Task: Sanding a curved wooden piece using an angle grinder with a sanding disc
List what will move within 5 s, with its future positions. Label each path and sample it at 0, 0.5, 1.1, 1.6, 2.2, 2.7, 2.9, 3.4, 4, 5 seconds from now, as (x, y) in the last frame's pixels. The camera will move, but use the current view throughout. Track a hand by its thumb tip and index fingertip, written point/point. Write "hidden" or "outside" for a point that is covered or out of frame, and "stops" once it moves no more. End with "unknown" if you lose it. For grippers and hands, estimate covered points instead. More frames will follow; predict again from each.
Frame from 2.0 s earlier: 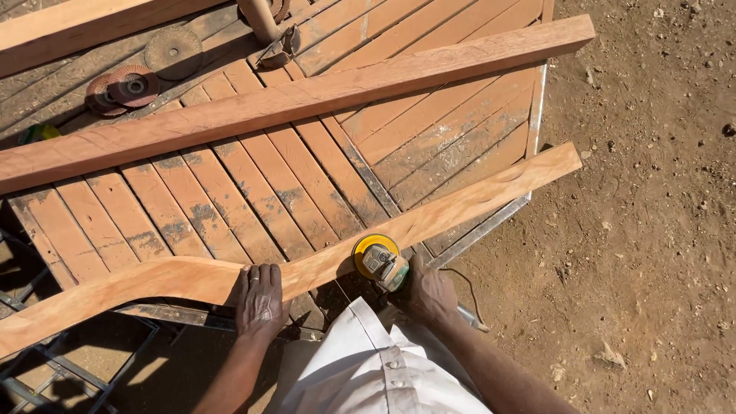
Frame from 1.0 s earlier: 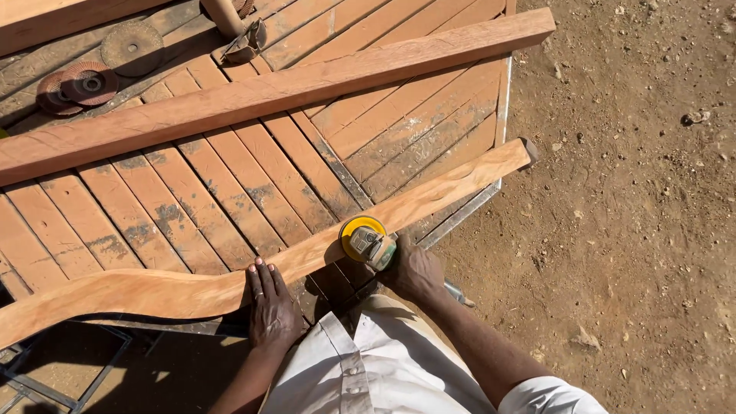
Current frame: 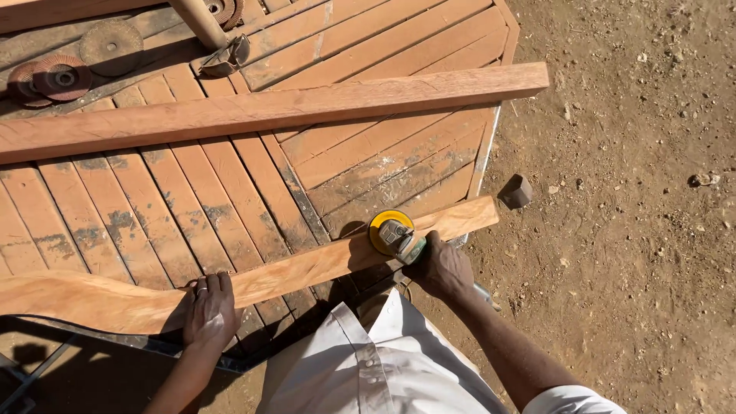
green angle grinder with yellow sanding disc: (414, 251) (526, 265) (517, 284) (502, 284) (410, 300) (151, 288) (149, 286) (226, 307) (427, 288) (532, 326)
long curved wooden piece: (173, 310) (167, 314) (168, 328) (166, 330) (133, 335) (60, 355) (55, 359) (109, 338) (153, 333) (173, 330)
left hand: (243, 312)/(223, 278) (238, 312)/(231, 279) (235, 322)/(231, 300) (246, 331)/(241, 290) (142, 329)/(98, 324) (127, 348)/(99, 335) (139, 355)/(94, 329) (149, 345)/(114, 320) (192, 348)/(151, 326) (287, 289)/(284, 295)
right hand: (407, 267)/(430, 250) (502, 254)/(529, 269) (491, 282)/(512, 282) (479, 281)/(498, 281) (387, 306)/(408, 319) (134, 294)/(151, 296) (124, 288)/(148, 295) (198, 322)/(227, 312) (398, 299)/(421, 296) (505, 314)/(530, 333)

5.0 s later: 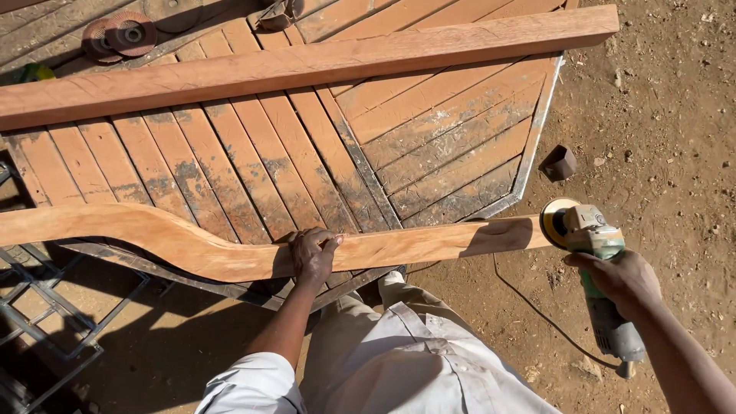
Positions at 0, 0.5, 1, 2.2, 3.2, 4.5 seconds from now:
green angle grinder with yellow sanding disc: (598, 270) (528, 264) (490, 251) (105, 242) outside (80, 202)
long curved wooden piece: (247, 262) (230, 268) (217, 276) (114, 292) outside (99, 273)
left hand: (341, 237)/(338, 244) (425, 277)/(415, 278) (339, 275)/(332, 283) (32, 289)/(25, 276) outside (33, 257)/outside
right hand: (569, 259)/(595, 278) (500, 255)/(522, 264) (465, 248)/(480, 253) (74, 245)/(107, 236) outside (48, 216)/(95, 204)

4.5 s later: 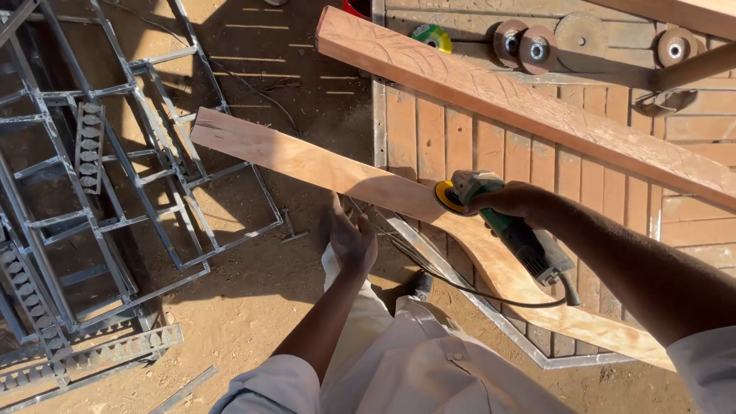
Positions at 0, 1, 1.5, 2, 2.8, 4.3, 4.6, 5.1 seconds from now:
green angle grinder with yellow sanding disc: (500, 216) (667, 413) outside outside (678, 412) (642, 350) (605, 317) (589, 300)
long curved wooden piece: (541, 308) (560, 319) (553, 312) (546, 295) (540, 261) (567, 260) (557, 254) (529, 246)
left hand: (360, 217)/(332, 193) (529, 278)/(524, 236) (504, 268)/(442, 265) (520, 249)/(481, 256) (444, 235)/(440, 232) (356, 190)/(346, 184) (370, 183)/(356, 177) (433, 220)/(413, 202)
right hand: (465, 215)/(485, 215) (639, 389)/(648, 404) outside outside (660, 403)/(660, 407) (619, 349)/(645, 354) (587, 325)/(615, 327) (570, 314)/(593, 308)

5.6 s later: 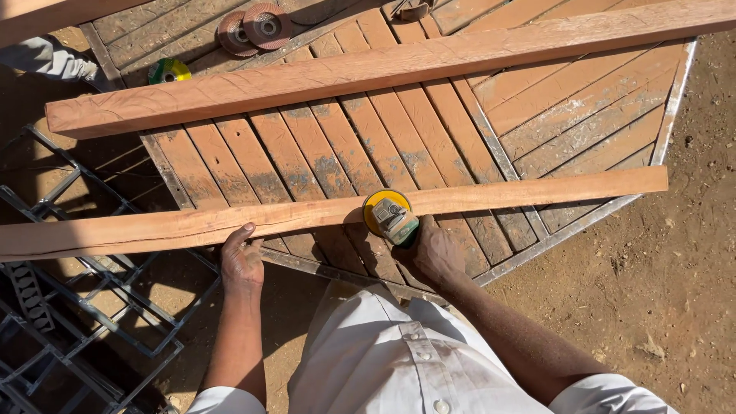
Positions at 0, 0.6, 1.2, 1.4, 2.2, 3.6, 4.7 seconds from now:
green angle grinder with yellow sanding disc: (403, 230) (635, 231) (602, 214) (491, 224) (695, 237) (493, 204) (497, 221)
left hand: (255, 230)/(237, 220) (238, 230)/(231, 228) (227, 225)/(224, 230) (225, 222)/(221, 228) (222, 219)/(212, 232) (239, 227)/(233, 226) (248, 234)/(232, 224)
right hand: (406, 248)/(419, 233) (608, 221)/(638, 236) (580, 218)/(607, 217) (479, 238)/(509, 225) (671, 223)/(694, 240) (482, 220)/(510, 209) (481, 237)/(513, 223)

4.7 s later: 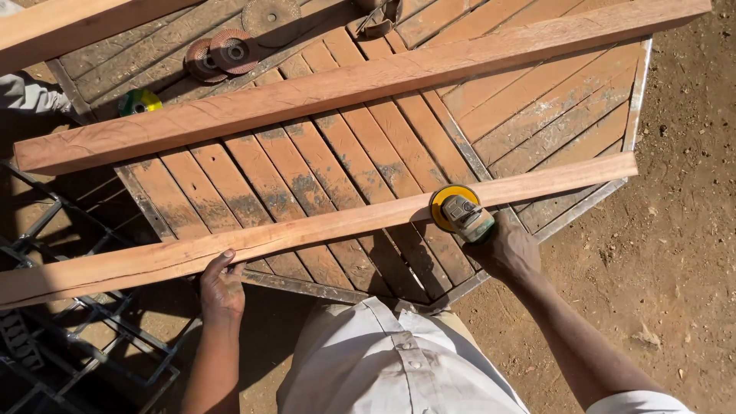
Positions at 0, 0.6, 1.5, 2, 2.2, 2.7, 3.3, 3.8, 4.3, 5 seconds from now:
green angle grinder with yellow sanding disc: (476, 227) (401, 249) (365, 240) (251, 279) (288, 266) (404, 236) (260, 269) (358, 236) (417, 243) (284, 281)
long curved wooden piece: (322, 228) (317, 228) (268, 240) (264, 242) (264, 241) (272, 239) (267, 240) (265, 241) (259, 243) (259, 243)
left hand: (233, 256)/(217, 248) (257, 255)/(237, 244) (127, 266)/(135, 262) (129, 264)/(138, 259) (134, 266)/(142, 260) (136, 269)/(141, 265) (133, 266)/(139, 263) (127, 266)/(136, 261) (124, 265)/(132, 260) (118, 264)/(129, 259)
right hand: (462, 244)/(492, 227) (390, 269)/(415, 251) (352, 260)/(371, 245) (236, 307)/(262, 277) (270, 291)/(296, 269) (384, 247)/(417, 237) (244, 296)/(270, 266) (345, 258)/(371, 241) (399, 256)/(432, 243) (271, 304)/(292, 276)

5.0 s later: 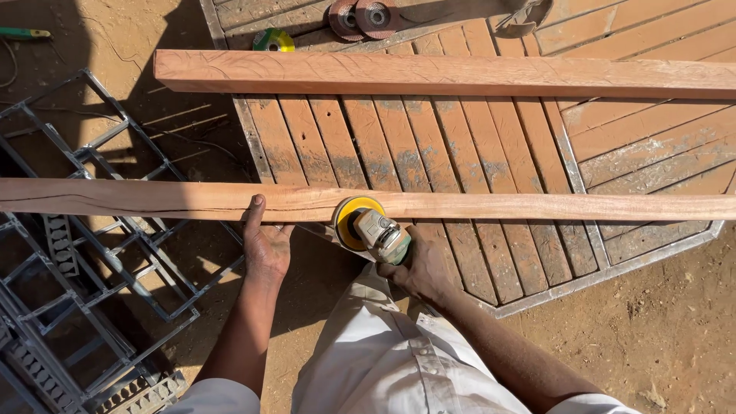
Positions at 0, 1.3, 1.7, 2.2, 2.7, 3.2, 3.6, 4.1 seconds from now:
green angle grinder with yellow sanding disc: (393, 247) (618, 268) (516, 241) (665, 223) outside (577, 234) (720, 247) (710, 293)
long curved wooden piece: (379, 205) (396, 205) (414, 204) (400, 207) (405, 208) (418, 202) (468, 199) (593, 207)
left hand: (257, 189)/(253, 188) (306, 210)/(303, 204) (331, 202)/(324, 200) (318, 208)/(296, 193) (325, 210)/(308, 201) (345, 204)/(326, 197) (396, 205)/(383, 205) (569, 240)/(544, 240)
right hand: (379, 265)/(399, 244) (593, 263)/(617, 267) (505, 256)/(534, 241) (641, 225)/(664, 224) outside (570, 252)/(597, 232) (700, 237)/(725, 243) (686, 281)/(692, 290)

